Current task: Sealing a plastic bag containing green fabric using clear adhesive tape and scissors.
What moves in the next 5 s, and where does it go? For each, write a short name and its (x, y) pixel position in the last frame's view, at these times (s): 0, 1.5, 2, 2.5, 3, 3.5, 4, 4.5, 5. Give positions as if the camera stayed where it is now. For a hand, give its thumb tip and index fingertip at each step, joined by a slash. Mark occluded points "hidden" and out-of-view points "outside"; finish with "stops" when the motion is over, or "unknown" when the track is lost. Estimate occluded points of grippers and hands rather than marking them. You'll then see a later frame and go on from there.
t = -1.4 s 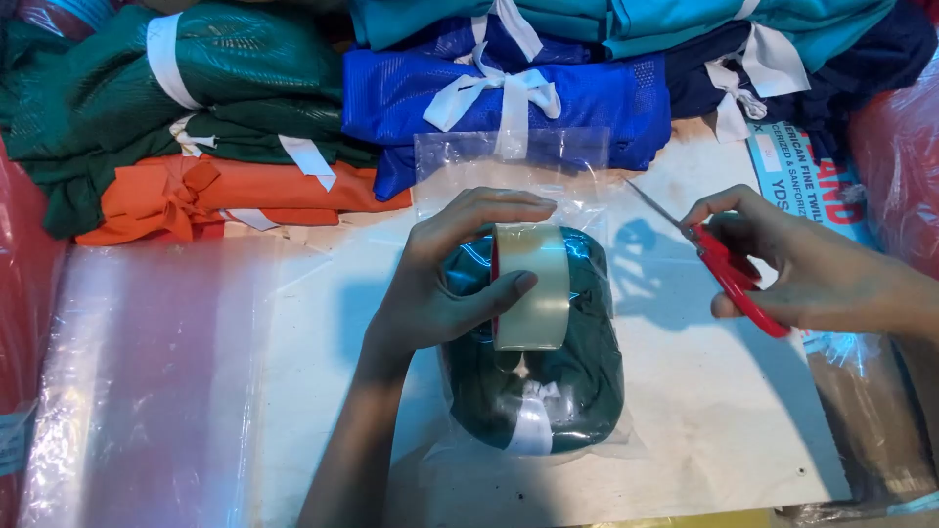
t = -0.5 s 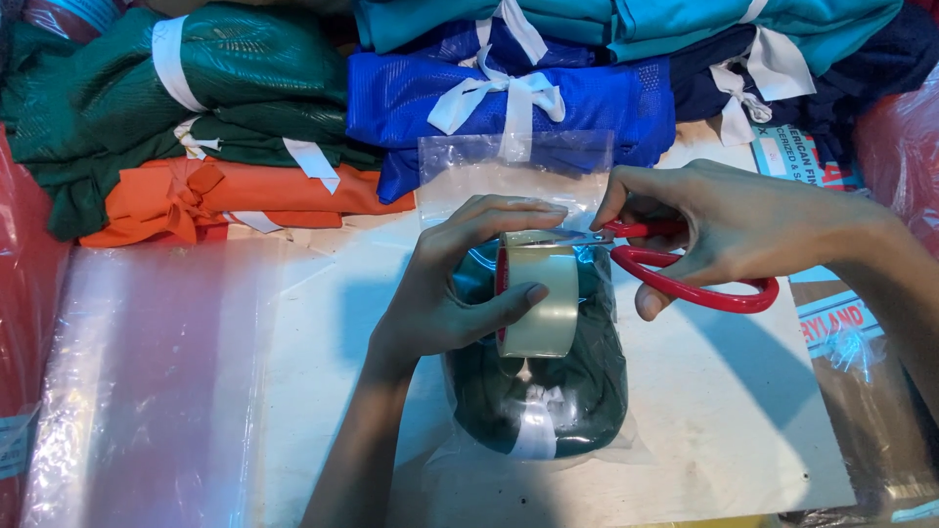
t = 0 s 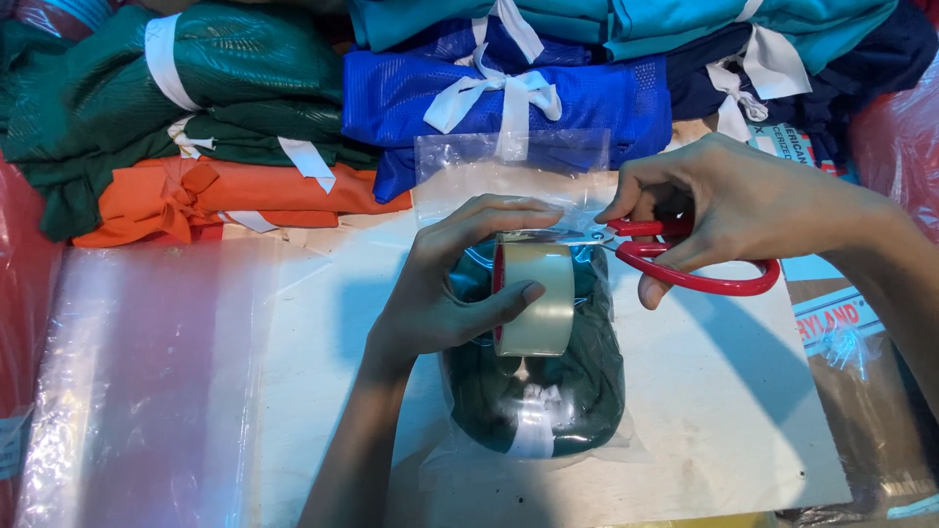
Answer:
red-handled scissors: (641, 248) (705, 302) stops
roll of clear tape: (534, 296) (728, 173) (757, 178) stops
piece of clear tape: hidden (488, 131) (328, 112) (319, 99) (373, 129) (391, 111) (409, 122) (415, 164) (395, 175)
left hand: (541, 289)/(547, 217) (508, 216)/(487, 151) (452, 193)/(342, 120) (451, 199)/(337, 95) (478, 213)/(385, 123) (474, 214)/(408, 113) (440, 220)/(420, 133) (460, 261)/(426, 168) (484, 266)/(404, 176)
right hand: (632, 276)/(623, 244) (705, 220)/(726, 185) (625, 204)/(647, 184) (587, 212)/(583, 199) (600, 217)/(600, 185) (587, 211)/(576, 201) (607, 220)/(590, 213) (579, 266)/(581, 209) (628, 238)/(581, 191)

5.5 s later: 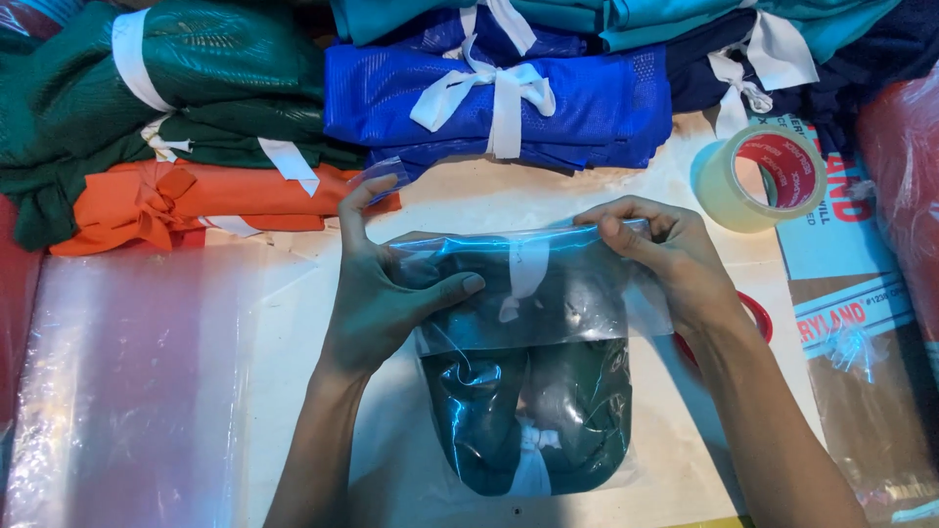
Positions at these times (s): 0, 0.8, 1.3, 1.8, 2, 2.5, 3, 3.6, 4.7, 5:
plastic bag of green fabric: (525, 356) (521, 356) (519, 356) (519, 354) (520, 352) (537, 328) (533, 331) stops
piece of clear tape: (381, 176) (380, 192) (371, 183) (352, 171) (341, 162) (528, 226) (524, 236) (546, 274) (527, 277) (533, 293)
left hand: (474, 280)/(393, 177) (460, 270)/(389, 188) (476, 295)/(387, 180) (462, 330)/(362, 172) (436, 250)/(354, 172) (518, 294)/(529, 219) (510, 285)/(518, 224) (525, 325)/(545, 274) (526, 304)/(516, 262) (515, 309)/(524, 281)
right hand: (599, 224)/(583, 225) (593, 274)/(568, 224) (578, 326)/(584, 212) (584, 319)/(594, 207) (583, 317)/(597, 204) (584, 278)/(605, 193) (558, 337)/(545, 311) (569, 293)/(565, 247) (565, 279)/(556, 265) (612, 236)/(532, 266)

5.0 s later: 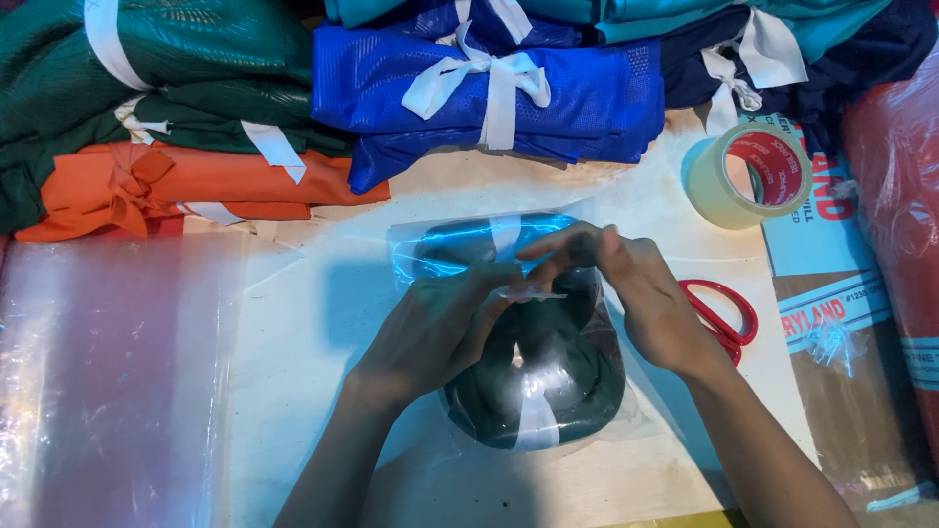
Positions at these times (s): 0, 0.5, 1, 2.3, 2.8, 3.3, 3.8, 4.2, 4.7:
piece of clear tape: (525, 287) (531, 257) (517, 283) (525, 275) (519, 289) stops
left hand: (507, 303)/(516, 275) (497, 301)/(502, 231) (486, 287)/(496, 258) (483, 314)/(521, 289) (506, 349)/(504, 265) (505, 351)/(504, 271) (503, 347)/(499, 299) (502, 346)/(497, 308) (510, 343)/(504, 311)
right hand: (610, 230)/(525, 260) (559, 258)/(548, 225) (540, 278)/(536, 238) (545, 260)/(553, 225) (539, 275)/(546, 234) (542, 275)/(547, 232) (538, 277)/(543, 234) (536, 284)/(541, 236) (531, 302)/(527, 289)

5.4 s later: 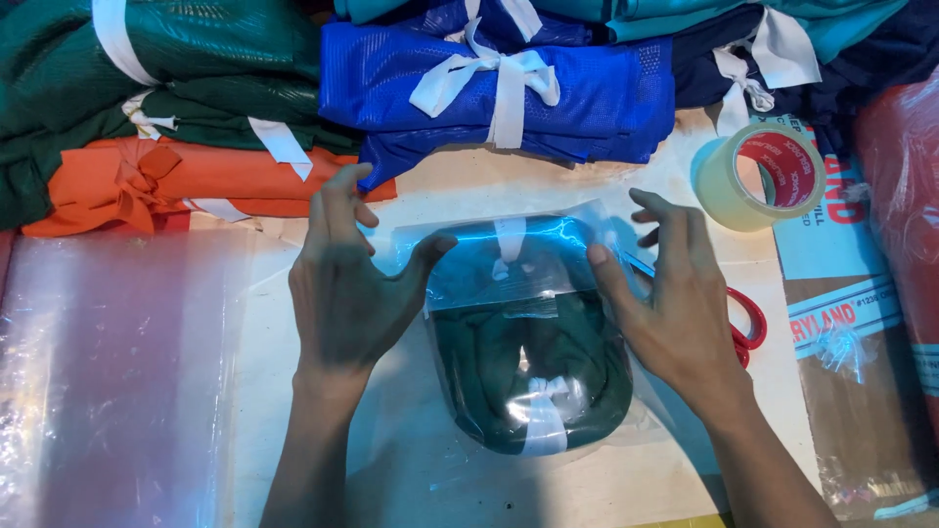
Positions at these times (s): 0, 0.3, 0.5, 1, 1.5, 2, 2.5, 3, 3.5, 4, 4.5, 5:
plastic bag of green fabric: (525, 333) (525, 325) (528, 286) (521, 281) (526, 285) (523, 292) (524, 290) (524, 289) (524, 292) (525, 284) (524, 352) (524, 333)
piece of clear tape: (528, 301) (530, 299) (538, 278) (530, 275) (537, 278) (535, 286) (538, 284) (533, 283) (532, 287) (534, 276) hidden hidden
left hand: (455, 230)/(367, 171) (460, 234)/(385, 179) (417, 225)/(379, 169) (535, 279)/(489, 217) (535, 276)/(491, 216) (523, 270)/(484, 225) (533, 275)/(488, 221) (527, 289)/(485, 226) (519, 259)/(464, 224) (505, 274)/(492, 218) (457, 247)/(472, 253) (436, 219)/(460, 250)
right hand: (598, 249)/(634, 192) (555, 276)/(623, 192) (587, 260)/(679, 172) (548, 290)/(596, 210) (559, 282)/(599, 217) (560, 274)/(591, 236) (555, 267)/(591, 222) (549, 300)/(563, 256) (560, 266)/(577, 239) (627, 223)/(599, 203) (580, 247)/(569, 247) (601, 208)/(594, 219)

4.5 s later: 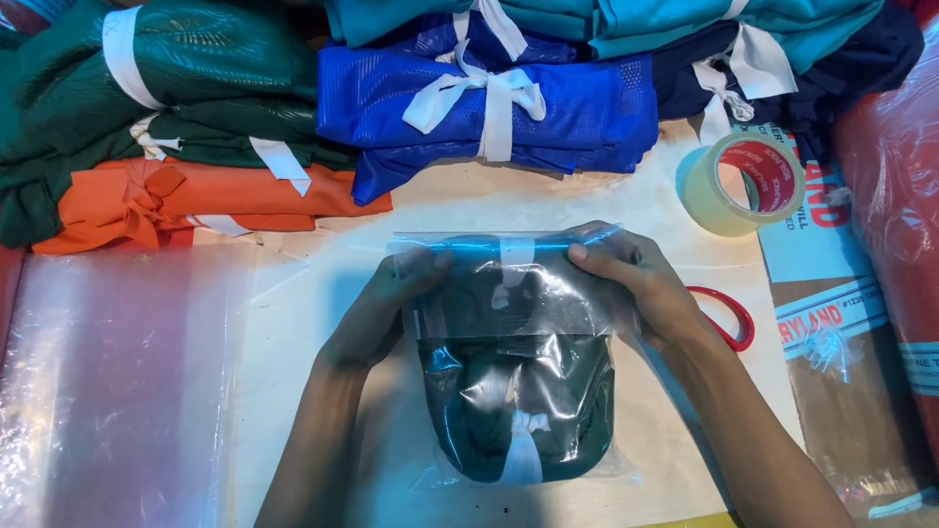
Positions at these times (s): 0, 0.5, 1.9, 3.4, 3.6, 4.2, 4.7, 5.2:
plastic bag of green fabric: (516, 353) (516, 335) (505, 288) (508, 287) (505, 287) (503, 284) (520, 249) (477, 251)
left hand: (450, 254)/(466, 260) (430, 228)/(453, 258) (513, 269)/(468, 211) (508, 275)/(463, 201) (490, 285)/(451, 192) (463, 233)/(448, 192) (386, 242)/(417, 187) (332, 271)/(426, 181)
right hand: (567, 252)/(558, 253) (586, 215)/(581, 225) (537, 284)/(570, 213) (553, 273)/(628, 187) (516, 290)/(619, 189) (560, 248)/(579, 196) (612, 308)/(607, 196) (591, 299)/(577, 221)

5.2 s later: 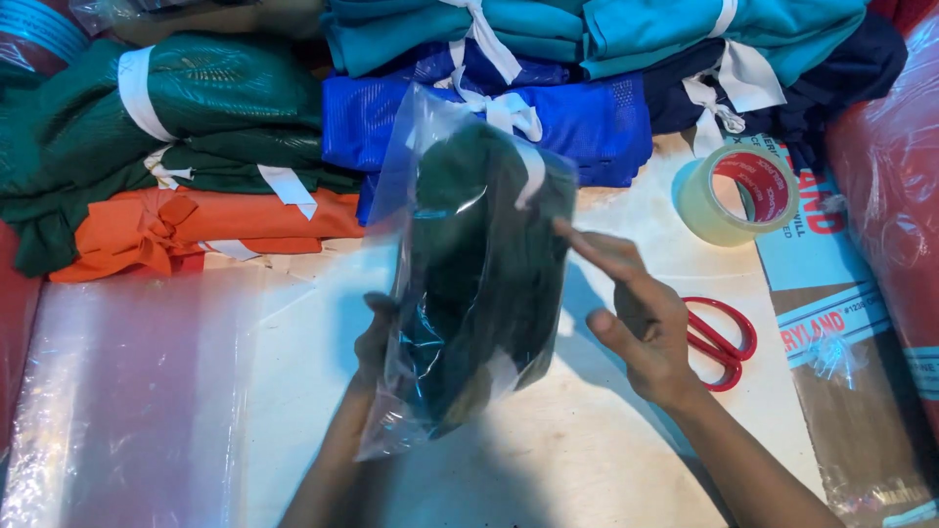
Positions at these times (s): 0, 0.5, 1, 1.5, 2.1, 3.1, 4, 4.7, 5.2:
plastic bag of green fabric: (477, 271) (507, 275) (495, 275) (498, 270) (493, 258) (522, 228) (512, 222) stops
left hand: (338, 295)/(426, 205) (406, 246)/(424, 201) (441, 266)/(412, 208) (449, 285)/(420, 202) (481, 302)/(405, 199) (501, 350)/(467, 223) (509, 350)/(490, 270) (499, 350)/(477, 260) (508, 356)/(475, 235)
right hand: (588, 315)/(572, 240) (578, 266)/(554, 223) (580, 259)/(545, 231) (550, 318)/(558, 228) (570, 336)/(562, 238) (560, 334)/(578, 221) (554, 336)/(559, 251) (558, 329)/(561, 277) (557, 317)/(558, 277)

